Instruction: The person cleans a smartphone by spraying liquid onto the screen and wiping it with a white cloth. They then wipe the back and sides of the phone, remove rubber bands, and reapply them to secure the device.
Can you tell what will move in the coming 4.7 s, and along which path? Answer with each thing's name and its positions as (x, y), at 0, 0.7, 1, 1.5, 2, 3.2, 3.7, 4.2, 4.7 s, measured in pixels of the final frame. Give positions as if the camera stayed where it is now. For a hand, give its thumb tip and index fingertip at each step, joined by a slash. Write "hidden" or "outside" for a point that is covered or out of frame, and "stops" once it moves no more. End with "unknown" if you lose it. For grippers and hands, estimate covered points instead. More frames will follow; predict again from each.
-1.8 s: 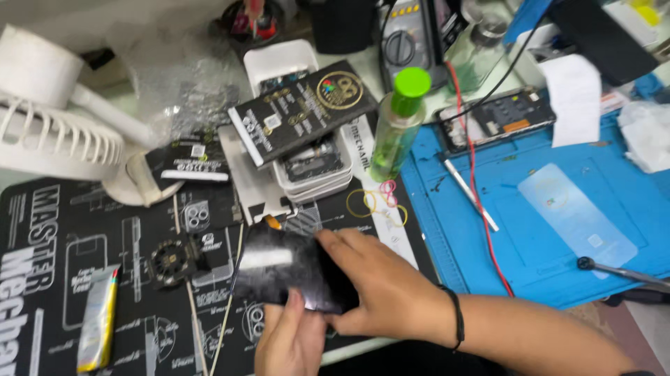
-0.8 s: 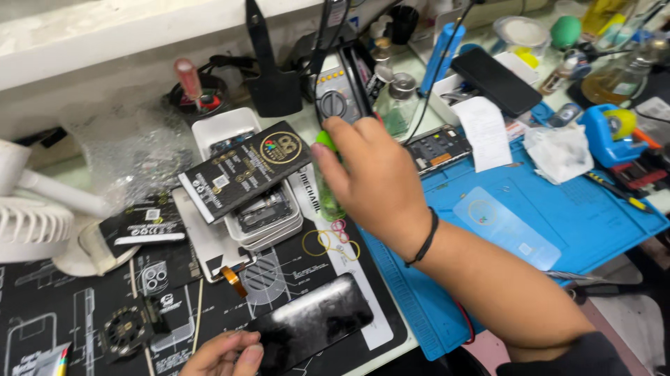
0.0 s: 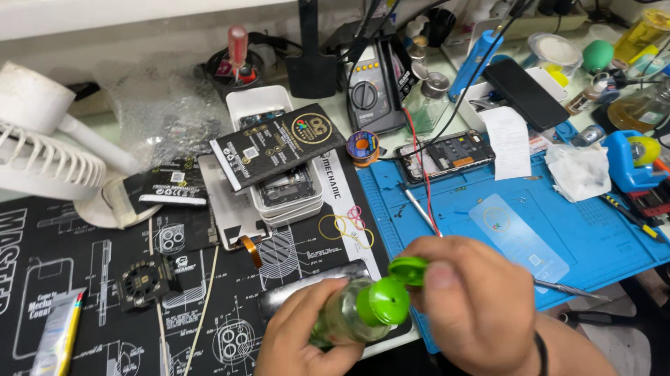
clear bottle with green flip cap: (358, 311) (383, 266) (363, 272) (371, 258) (375, 247) (346, 145) stops
crumpled white cloth: (578, 170) (578, 170) (578, 170) (578, 170) (578, 170) (578, 170) (571, 169) (518, 191) (313, 302)
left hand: (355, 339)/(342, 283) (242, 345)/(220, 315) (238, 343)/(233, 321) (238, 340)/(235, 316) (233, 339)/(233, 315) (224, 341)/(222, 319) (223, 339)/(234, 316) (208, 353)/(216, 323) (202, 356)/(208, 323)
right hand: (438, 261)/(420, 246) (385, 293)/(363, 241) (370, 294)/(330, 259) (361, 294)/(318, 268) (362, 281)/(343, 235) (346, 168)/(378, 93) (585, 161)/(600, 144) (475, 259)/(495, 243) (319, 365)/(312, 276)

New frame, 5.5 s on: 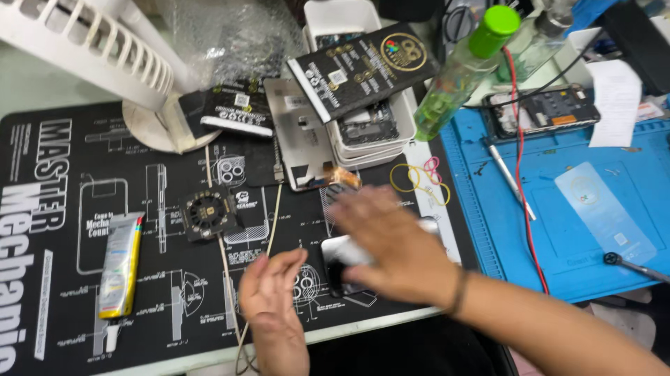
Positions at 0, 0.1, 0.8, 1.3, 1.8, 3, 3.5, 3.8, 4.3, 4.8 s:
crumpled white cloth: (351, 251) (383, 254) (325, 286) (328, 305) (324, 314) (407, 265) (398, 257) (326, 279) (336, 274) (353, 291)
left hand: (257, 316)/(262, 257) (272, 312)/(276, 246) (269, 301)/(259, 243) (266, 296)/(258, 238) (244, 300)/(256, 236) (371, 287)/(311, 235) (362, 303)/(307, 236) (322, 290)/(257, 243) (305, 305)/(258, 240) (306, 307)/(264, 239)
right hand: (336, 280)/(330, 207) (361, 278)/(362, 204) (326, 315)/(305, 244) (332, 343)/(298, 269) (332, 355)/(297, 279) (393, 279)/(380, 210) (384, 289)/(367, 225) (313, 304)/(289, 239) (330, 303)/(309, 238) (346, 317)/(323, 250)

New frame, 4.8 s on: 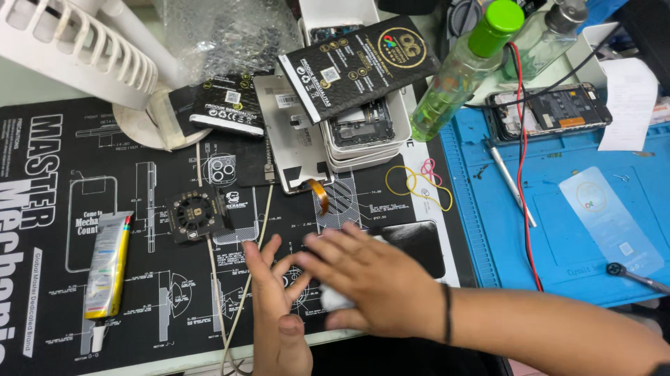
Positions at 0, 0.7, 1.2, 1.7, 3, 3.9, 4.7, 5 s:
purple smartphone: (403, 247) (403, 247) (403, 247) (403, 247) (437, 292) (377, 268) (411, 264) (354, 247)
crumpled white cloth: (335, 299) (337, 285) (536, 259) hidden hidden hidden hidden outside
left hand: (280, 320)/(244, 239) (276, 313)/(241, 237) (262, 313)/(238, 227) (261, 299)/(266, 236) (418, 295)/(321, 194) (353, 245)/(341, 218) (292, 270)/(314, 220) (262, 256)/(329, 219)
right hand: (329, 322)/(307, 252) (305, 302)/(284, 232) (521, 257)/(508, 220) (624, 188)/(659, 163) (442, 285)/(371, 259) (411, 280)/(396, 274) (396, 322)/(402, 212) (342, 314)/(379, 215)

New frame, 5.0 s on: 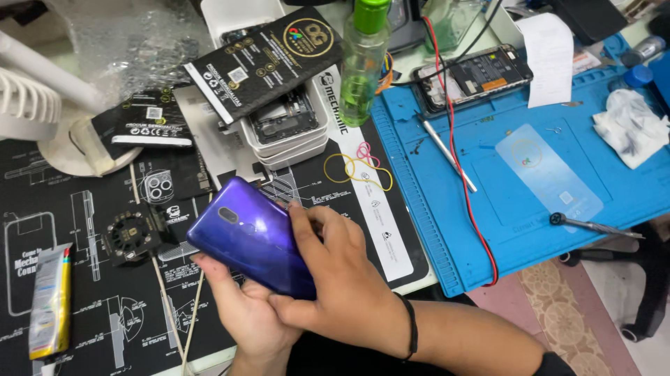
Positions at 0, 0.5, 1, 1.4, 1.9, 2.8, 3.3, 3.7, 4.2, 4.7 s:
purple smartphone: (262, 240) (276, 265) (273, 266) (279, 241) (250, 211) (276, 246) (274, 246) (293, 299) (271, 193) (268, 240)
crumpled white cloth: (631, 127) (548, 156) (468, 183) (195, 353) (131, 336) (231, 347) (242, 339) (122, 282) (208, 282) (287, 295)
left hand: (201, 270)/(269, 224) (199, 271)/(286, 230) (202, 270)/(283, 233) (216, 263)/(268, 227) (210, 258)/(266, 222) (215, 259)/(298, 231) (209, 259)/(292, 229) (208, 260)/(260, 205) (225, 260)/(260, 220) (215, 254)/(305, 232)

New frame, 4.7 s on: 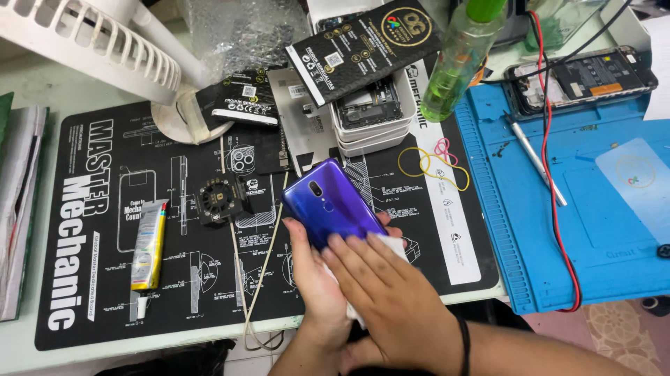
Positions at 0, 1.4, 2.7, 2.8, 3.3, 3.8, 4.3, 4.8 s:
purple smartphone: (337, 216) (378, 292) hidden hidden hidden (342, 232) (345, 229) (348, 236)
crumpled white cloth: (372, 261) (313, 193) (308, 193) (312, 195) (333, 205) (415, 257) (390, 295) (444, 237)
left hand: (290, 220)/(376, 213) (298, 229)/(352, 189) (318, 222)/(346, 189) (318, 227)/(342, 191) (317, 229)/(351, 196) (290, 229)/(358, 212) (303, 228)/(357, 209) (314, 220)/(333, 207)
right hand: (332, 357)/(332, 248) (305, 258)/(307, 163) (303, 251)/(291, 181) (309, 258)/(297, 190) (321, 272)/(311, 201) (389, 287)/(369, 276) (382, 298)/(379, 257) (456, 242)/(449, 195)

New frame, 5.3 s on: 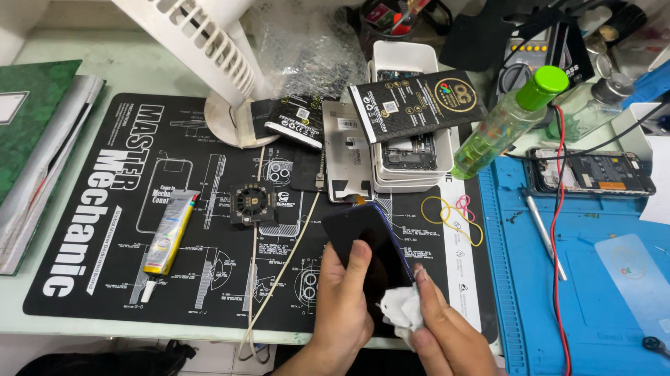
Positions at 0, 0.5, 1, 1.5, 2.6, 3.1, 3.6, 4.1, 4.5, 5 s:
purple smartphone: (375, 261) (358, 242) (346, 237) (395, 266) (378, 236) (376, 233) (406, 267) (401, 282) (413, 287) (429, 292)
crumpled white cloth: (403, 310) (380, 273) (377, 245) (476, 279) (414, 303) (406, 246) (434, 224) (460, 295) (363, 295) (546, 254)
left hand: (360, 249)/(369, 233) (359, 251)/(360, 230) (366, 253)/(366, 229) (363, 268)/(351, 228) (395, 267)/(381, 239) (402, 281)/(386, 244) (432, 298)/(413, 248) (406, 311)/(407, 294) (412, 318)/(413, 291) (411, 317)/(413, 298)
right hand: (420, 329)/(423, 278) (400, 307)/(407, 249) (402, 292)/(410, 232) (471, 298)/(478, 271) (437, 309)/(435, 272) (423, 285)/(436, 224) (449, 263)/(463, 203) (504, 311)/(487, 261) (436, 303)/(387, 248) (549, 281)/(555, 226)

